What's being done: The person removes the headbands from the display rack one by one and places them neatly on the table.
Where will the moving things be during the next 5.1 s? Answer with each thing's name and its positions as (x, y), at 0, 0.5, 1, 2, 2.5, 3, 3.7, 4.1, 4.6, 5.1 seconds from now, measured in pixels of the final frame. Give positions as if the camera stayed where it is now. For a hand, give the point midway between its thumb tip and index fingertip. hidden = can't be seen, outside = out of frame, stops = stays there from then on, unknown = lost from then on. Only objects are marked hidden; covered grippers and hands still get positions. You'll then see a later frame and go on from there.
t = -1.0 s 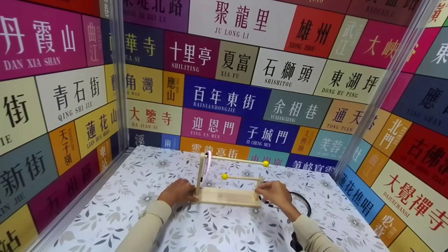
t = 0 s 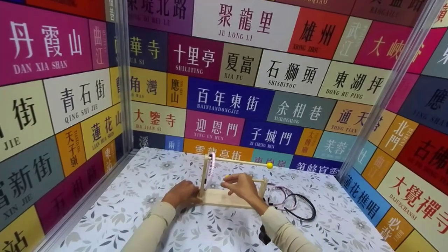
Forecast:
pink and white headband: (211, 167) (211, 167) (211, 165) (223, 162) (234, 157) (250, 156) (271, 156) (278, 160) (289, 166) (301, 182)
right hand: (226, 179) (218, 180) (212, 179) (225, 175) (236, 170) (253, 170) (274, 171) (283, 173) (297, 178) (311, 195)

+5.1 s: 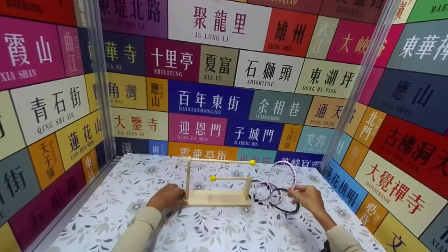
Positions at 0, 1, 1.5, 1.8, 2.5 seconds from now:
pink and white headband: (283, 176) (297, 200) (296, 205) stops
right hand: (293, 187) (307, 210) (308, 215) (308, 218) (310, 220)

